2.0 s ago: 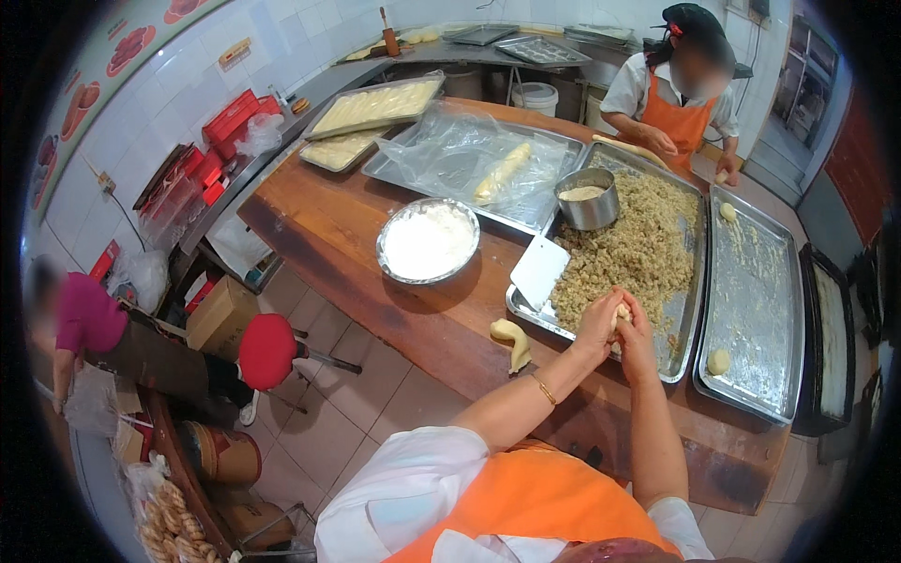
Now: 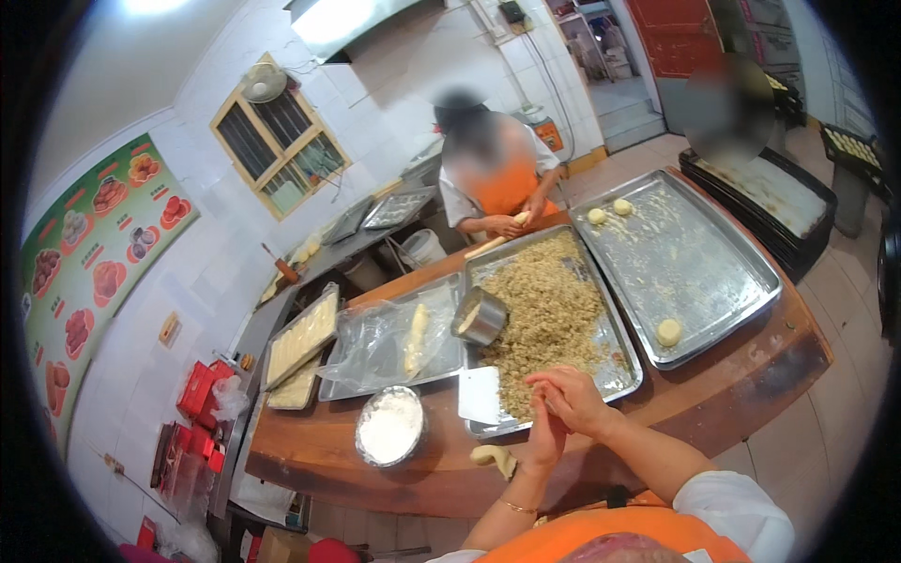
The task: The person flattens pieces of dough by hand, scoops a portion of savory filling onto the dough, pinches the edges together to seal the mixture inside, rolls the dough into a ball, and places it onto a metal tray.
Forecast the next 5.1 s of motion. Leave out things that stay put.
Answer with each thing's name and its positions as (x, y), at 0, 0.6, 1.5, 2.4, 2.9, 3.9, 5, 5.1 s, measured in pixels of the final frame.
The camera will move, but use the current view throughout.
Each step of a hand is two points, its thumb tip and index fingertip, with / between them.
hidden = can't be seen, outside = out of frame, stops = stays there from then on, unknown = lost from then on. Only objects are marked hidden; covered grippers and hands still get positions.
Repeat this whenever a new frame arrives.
filled dough ball: hidden (570, 404) (536, 410) (546, 419) (540, 426) (520, 431) (570, 457) (574, 458)
tiny dough scrap: hidden hidden hidden hidden (580, 401) hidden (624, 439) (622, 439)
left hand: (531, 395)/(555, 380) (559, 394)/(577, 383) (534, 406)/(568, 394) (554, 414)/(569, 395) (540, 410)/(570, 399) (520, 409)/(547, 409) (586, 455)/(580, 435) (578, 435)/(581, 428)
right hand: (540, 390)/(529, 372) (563, 383)/(552, 367) (546, 395)/(526, 392) (559, 386)/(538, 414) (546, 401)/(552, 398) (558, 419)/(555, 415) (625, 447)/(617, 436) (629, 441)/(622, 431)

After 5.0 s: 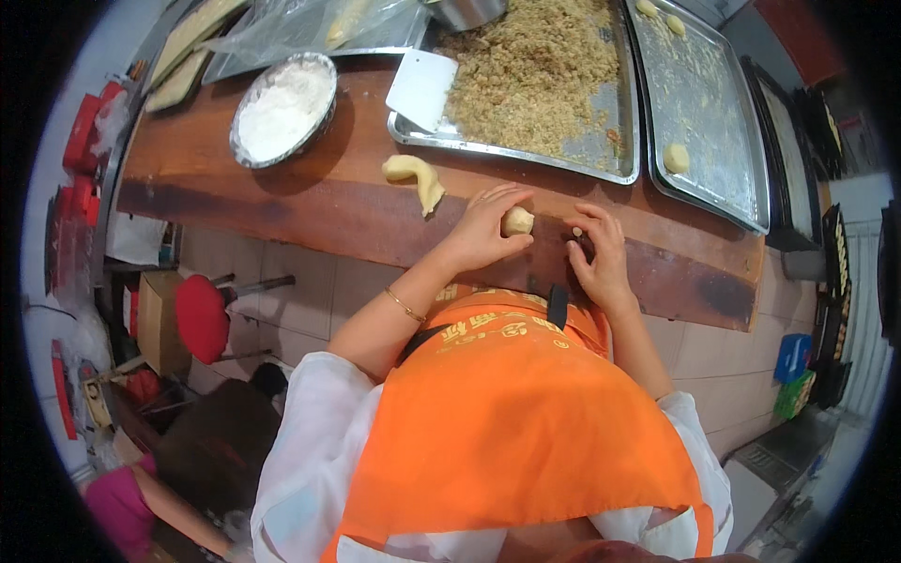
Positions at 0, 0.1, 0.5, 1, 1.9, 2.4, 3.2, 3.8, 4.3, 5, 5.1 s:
filled dough ball: (518, 221) (521, 224) (514, 225) (506, 227) (510, 212) (513, 202) (696, 174) stops
pale yellow dough piece: (420, 175) (420, 175) (420, 175) (420, 175) (420, 175) (420, 175) (420, 175) (422, 180) (430, 194) (451, 184) (449, 181)
left hand: (528, 227)/(529, 196) (530, 196)/(530, 188) (521, 190)/(506, 171) (518, 188)/(504, 166) (567, 207)/(568, 185) (521, 203)/(523, 183) (462, 190)/(475, 184) (402, 191)/(407, 158) (411, 196)/(415, 172) (451, 204)/(450, 120) (476, 184)/(470, 144)
right hand: (575, 242)/(574, 224) (584, 238)/(585, 222) (596, 244)/(594, 238) (589, 248)/(588, 244) (590, 254)/(588, 246) (544, 230)/(552, 188) (694, 176)/(700, 156) (457, 217)/(467, 172) (453, 204)/(447, 170) (454, 214)/(448, 174) (454, 212)/(446, 172)

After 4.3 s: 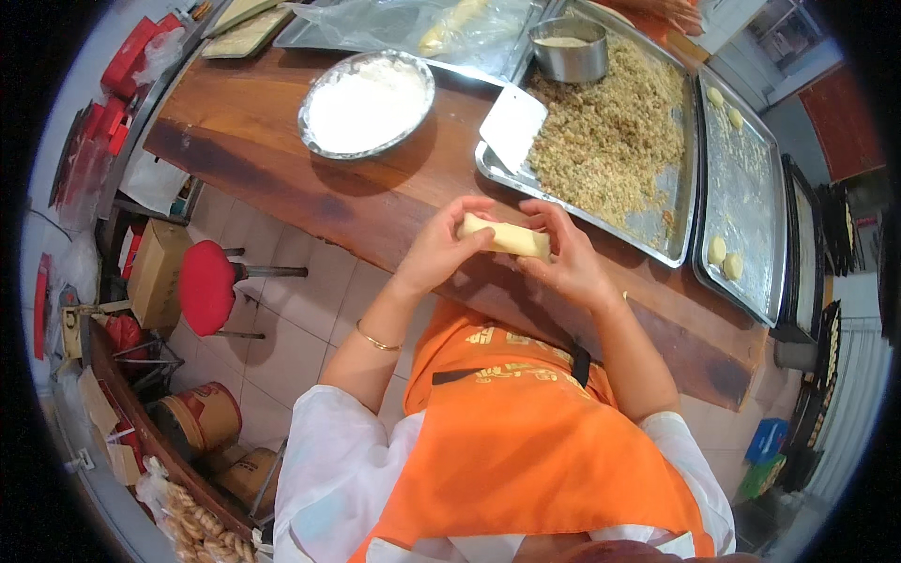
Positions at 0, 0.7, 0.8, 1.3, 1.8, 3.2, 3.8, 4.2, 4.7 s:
pale yellow dough piece: (505, 236) (548, 238) (544, 234) (526, 243) (492, 259) (551, 271) (552, 281) (557, 284) (556, 290)
left hand: (490, 235)/(498, 211) (563, 266)/(561, 178) (574, 248)/(570, 205) (518, 204)/(525, 213) (459, 240)/(465, 226) (468, 247)/(478, 207) (544, 274)/(542, 258) (548, 262)/(546, 257) (536, 268)/(542, 255)
right hand: (525, 252)/(527, 217) (539, 267)/(539, 226) (539, 265)/(540, 224) (536, 273)/(529, 259) (514, 265)/(511, 263) (545, 277)/(533, 268) (556, 288)/(559, 275) (609, 309)/(613, 299) (546, 278)/(546, 271)

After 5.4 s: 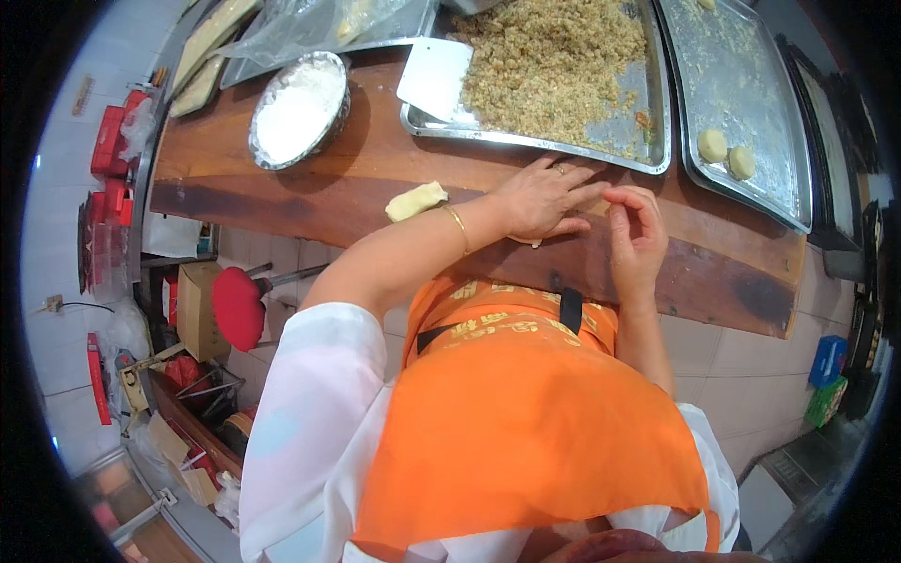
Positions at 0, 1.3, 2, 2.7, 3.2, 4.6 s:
pale yellow dough piece: (527, 239) (518, 210) (511, 208) (508, 205) (507, 209) (498, 207)
portion of savory filling: hidden hidden hidden hidden (590, 62) (595, 110)
left hand: (584, 223)/(601, 183) (511, 203)/(512, 185) (507, 201)/(514, 185) (507, 200)/(516, 186) (509, 203)/(515, 195) (499, 200)/(504, 191)
right hand: (617, 205)/(611, 196) (527, 103)/(525, 62) (545, 54)/(559, 69) (588, 50)/(590, 66) (586, 50)/(583, 73) (584, 99)/(592, 116)

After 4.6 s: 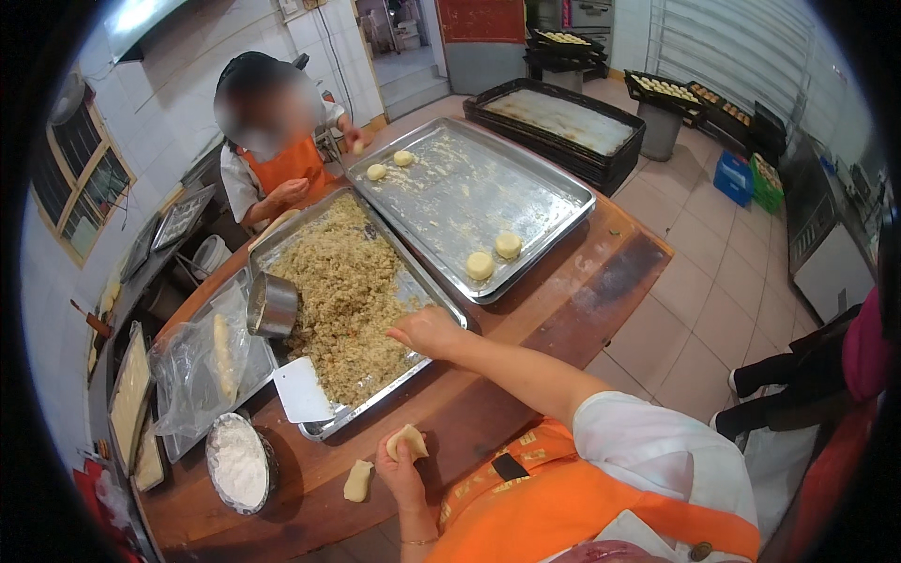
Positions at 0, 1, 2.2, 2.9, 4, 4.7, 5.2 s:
pale yellow dough piece: (407, 443) (370, 364) (363, 347) (365, 357) (360, 368) (361, 360) (368, 351)
portion of savory filling: (401, 332) (376, 302) hidden (364, 354) (361, 365) (361, 357) (368, 348)
left hand: (402, 439)/(402, 431) (348, 353)/(358, 345) (357, 348)/(363, 336) (336, 349)/(344, 344) (339, 352)/(346, 340) (342, 347)/(350, 335) (345, 338)/(350, 328)
right hand: (388, 334)/(405, 336) (365, 285)/(370, 304) (376, 349)/(367, 341) (373, 310)/(352, 283) (426, 71)/(427, 35) (439, 67)/(435, 42) (364, 329)/(335, 286)

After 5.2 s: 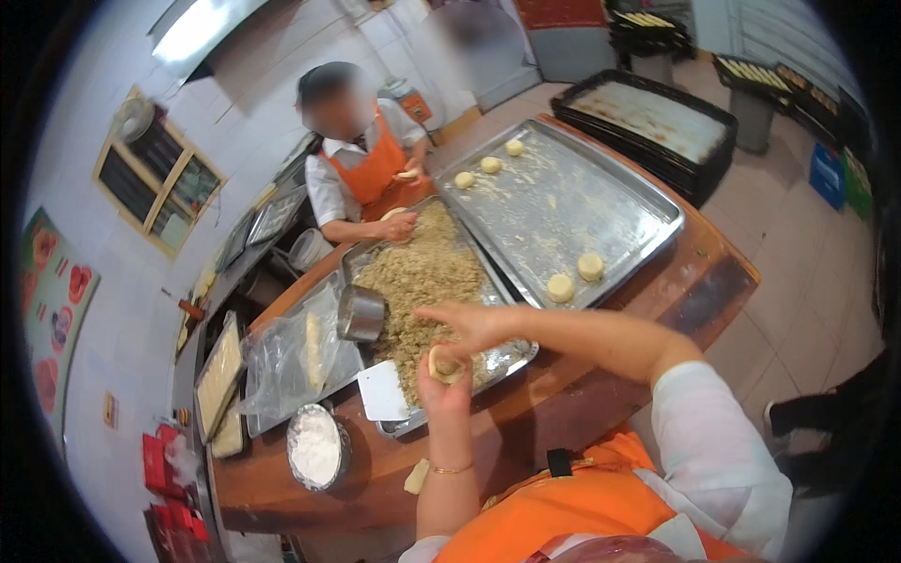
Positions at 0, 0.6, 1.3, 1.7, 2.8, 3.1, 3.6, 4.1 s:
pale yellow dough piece: (445, 366) (440, 363) (440, 339) (447, 356) (432, 389) (439, 386) (443, 383) (452, 384)
portion of savory filling: (445, 363) (443, 352) (441, 338) hidden hidden hidden hidden hidden
left hand: (426, 351)/(431, 343) (415, 360)/(433, 345) (410, 334)/(423, 329) (423, 344)/(435, 340) (412, 375)/(420, 365) (418, 377)/(425, 365) (417, 377)/(432, 352) (427, 380)/(449, 368)
right hand: (440, 350)/(417, 307) (439, 368)/(423, 341) (443, 322)/(436, 304) (447, 365)/(431, 339) (432, 408)/(399, 377) (442, 394)/(406, 371) (434, 407)/(412, 376) (425, 392)/(410, 370)

